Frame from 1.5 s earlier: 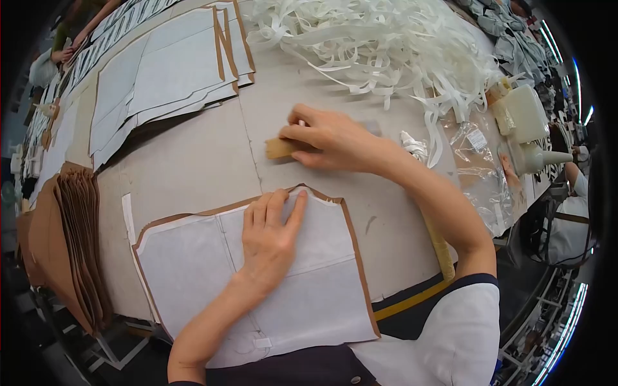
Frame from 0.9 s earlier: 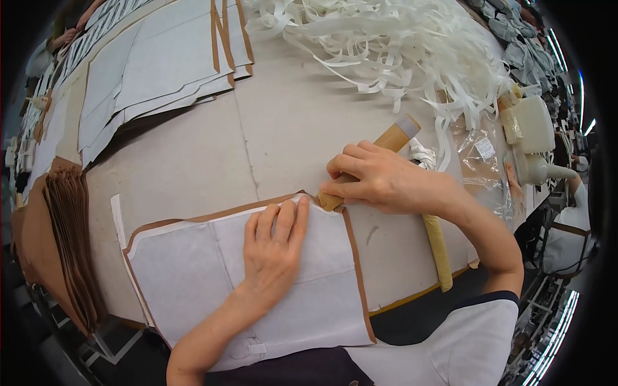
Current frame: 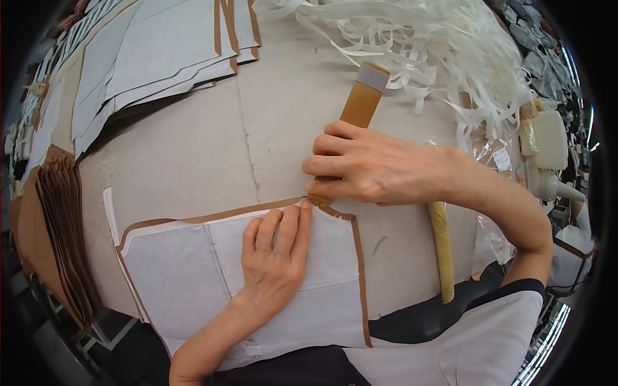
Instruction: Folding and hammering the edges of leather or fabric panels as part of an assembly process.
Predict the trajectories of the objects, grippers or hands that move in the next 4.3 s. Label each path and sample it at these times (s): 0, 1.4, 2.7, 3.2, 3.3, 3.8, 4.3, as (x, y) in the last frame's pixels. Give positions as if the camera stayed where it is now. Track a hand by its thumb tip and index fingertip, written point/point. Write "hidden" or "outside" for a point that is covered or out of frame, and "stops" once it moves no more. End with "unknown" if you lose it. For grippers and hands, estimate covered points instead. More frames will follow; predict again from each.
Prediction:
brown leather panel with white lining: (241, 282) (235, 284) (215, 286) (216, 287) (216, 293) (206, 300) (205, 305)
flat wooden folding tool: (348, 135) (259, 142) (304, 118) stops
left hand: (291, 236)/(303, 203) (299, 242)/(305, 215) (153, 233)/(155, 223) (152, 237)/(156, 224) (157, 238)/(159, 225) (159, 265)/(142, 256) (162, 266)/(145, 254)
right hand: (345, 191)/(320, 186) (266, 198)/(242, 198) (192, 234)/(163, 218) (242, 233)/(210, 216) (254, 239)/(220, 223) (160, 235)/(155, 224) (156, 240)/(151, 241)

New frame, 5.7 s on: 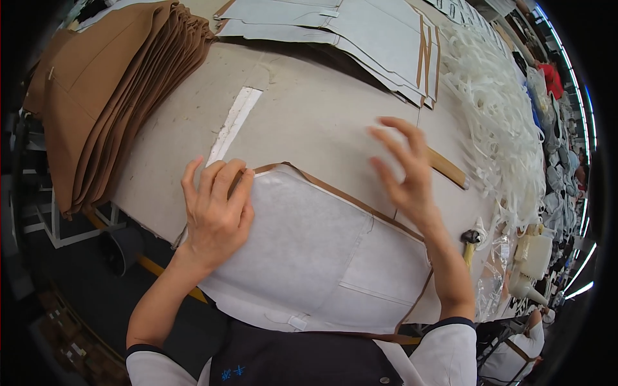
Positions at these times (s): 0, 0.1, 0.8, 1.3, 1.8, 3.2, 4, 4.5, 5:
brown leather panel with white lining: (311, 251) (315, 251) (320, 251) (316, 249) (313, 244) (311, 236) (316, 245) (327, 257) (343, 269)
flat wooden folding tool: (444, 167) (445, 168) (409, 184) (375, 155) (353, 134) (315, 112) (270, 112) (418, 133) (418, 133)
hammer with yellow handle: (468, 253) (468, 253) (468, 253) (468, 253) (468, 253) (468, 253) (468, 253) (468, 253) (480, 285)
left hand: (242, 195)/(253, 172) (250, 196)/(262, 174) (286, 204)/(295, 180) (288, 204)/(296, 178) (288, 208)/(295, 181) (288, 208)/(286, 184) (283, 203)/(283, 189) (280, 199)/(279, 181) (374, 238)/(391, 226)
right hand: (376, 169)/(372, 139) (418, 168)/(425, 144) (390, 190)/(393, 170) (351, 184)/(326, 169) (333, 177)/(309, 168) (313, 166)/(297, 160) (286, 165)/(281, 162) (426, 185)/(432, 163) (461, 258)/(476, 248)

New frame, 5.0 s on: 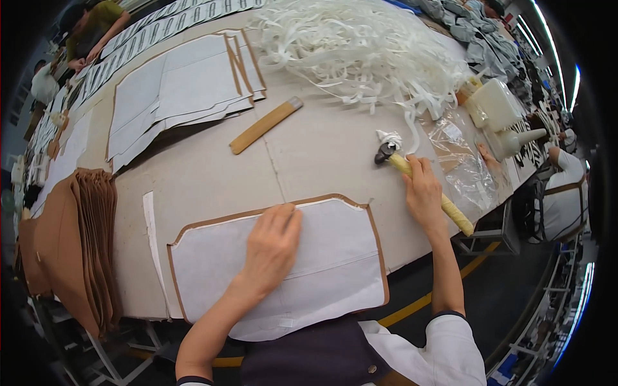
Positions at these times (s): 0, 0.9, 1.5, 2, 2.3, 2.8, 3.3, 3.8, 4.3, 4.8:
brown leather panel with white lining: (280, 267) (283, 267) (282, 267) (276, 272) (276, 272) (267, 271) (260, 274) (256, 276) (264, 277) (276, 270)
hammer with yellow handle: (425, 185) (378, 213) (382, 213) (353, 216) (305, 218) (289, 223) (210, 228) (198, 231) (216, 230) (413, 197)
left hand: (289, 228)/(290, 210) (320, 222)/(323, 201) (319, 223)/(325, 200) (287, 249)/(282, 226) (275, 249)/(265, 227) (257, 255)/(243, 234) (225, 256)/(205, 239) (227, 257)/(206, 240) (221, 258)/(203, 243) (204, 239)/(194, 222)
right hand: (402, 176)/(407, 156) (354, 214)/(355, 177) (357, 218)/(357, 182) (337, 220)/(329, 183) (291, 222)/(268, 191) (289, 224)/(265, 195) (223, 229)/(193, 206) (216, 228)/(185, 210) (227, 228)/(201, 207) (393, 181)/(395, 161)

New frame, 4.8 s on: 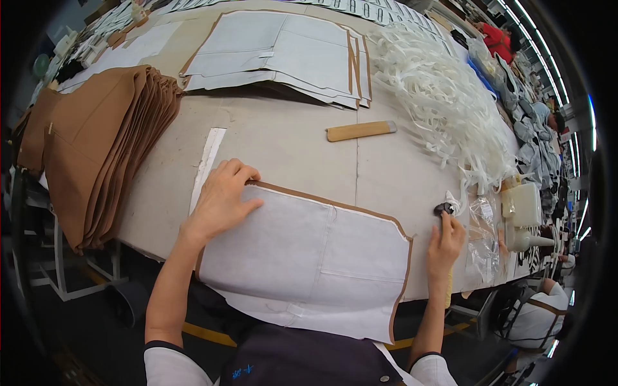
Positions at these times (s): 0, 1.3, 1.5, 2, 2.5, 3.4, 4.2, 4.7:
brown leather panel with white lining: (304, 261) hidden (44, 153) (86, 129) stops
brown leather panel with white lining and center seam: (272, 48) (272, 48) (272, 48) (272, 48) (267, 46) (294, 244) stops
flat wooden folding tool: (360, 130) (360, 130) (360, 130) (360, 130) (360, 130) (367, 139) (379, 126) (379, 126)
hammer with yellow handle: (447, 246) (446, 233) stops

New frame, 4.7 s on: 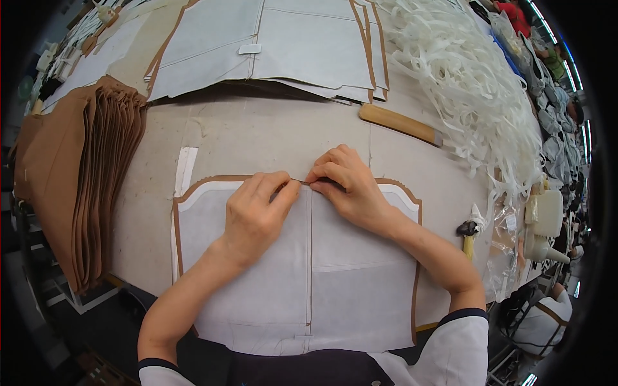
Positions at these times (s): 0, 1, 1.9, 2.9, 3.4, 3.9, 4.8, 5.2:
brown leather panel with white lining and center seam: (301, 265) (305, 260) (307, 261) (314, 261) (326, 263) (328, 263) (333, 267) (336, 269)
left hand: (291, 195)/(297, 185) (279, 198)/(295, 186) (283, 200)/(300, 182) (291, 206)/(305, 182) (358, 200)/(376, 178) (376, 193)/(390, 175) (381, 194)/(396, 193) (381, 200)/(400, 197)
right hand: (314, 185)/(313, 182) (326, 202)/(313, 183) (330, 190)/(321, 179) (378, 201)/(374, 185) (395, 189)/(396, 183) (404, 201)/(402, 197) (401, 208)/(401, 200) (405, 209)/(405, 203)

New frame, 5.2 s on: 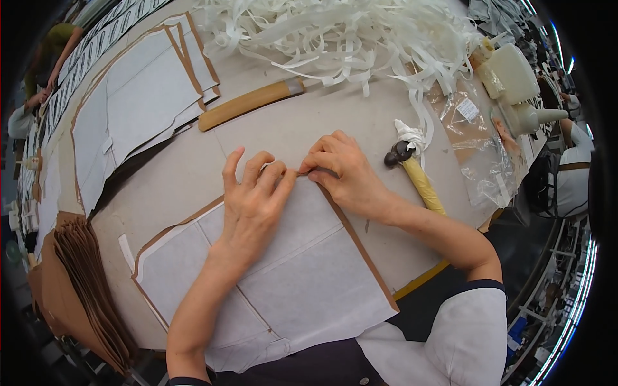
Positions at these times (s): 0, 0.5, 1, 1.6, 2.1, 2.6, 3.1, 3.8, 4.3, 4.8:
brown leather panel with white lining and center seam: (261, 275) (262, 273) (257, 277) (254, 287) (253, 286) (250, 284) (249, 282) (247, 282) (246, 285) (239, 292)
flat wooden folding tool: (251, 103) (251, 103) (251, 103) (252, 103) (355, 154) (332, 135) (307, 126) (275, 129) (232, 156) (274, 115)
left hand: (275, 186)/(290, 171) (285, 202)/(294, 173) (288, 207)/(296, 177) (298, 225)/(307, 199) (300, 223)/(295, 196) (302, 227)/(295, 198) (302, 227)/(295, 200) (300, 228)/(295, 203) (301, 226)/(297, 203) (201, 256)/(183, 238)
right hand: (312, 176)/(305, 172) (323, 184)/(318, 178) (329, 172)/(300, 175) (240, 120)/(229, 108) (330, 178)/(311, 158) (323, 174)/(300, 170) (308, 165)/(298, 167) (290, 170)/(290, 169) (237, 192)/(223, 193) (209, 223)/(199, 210)

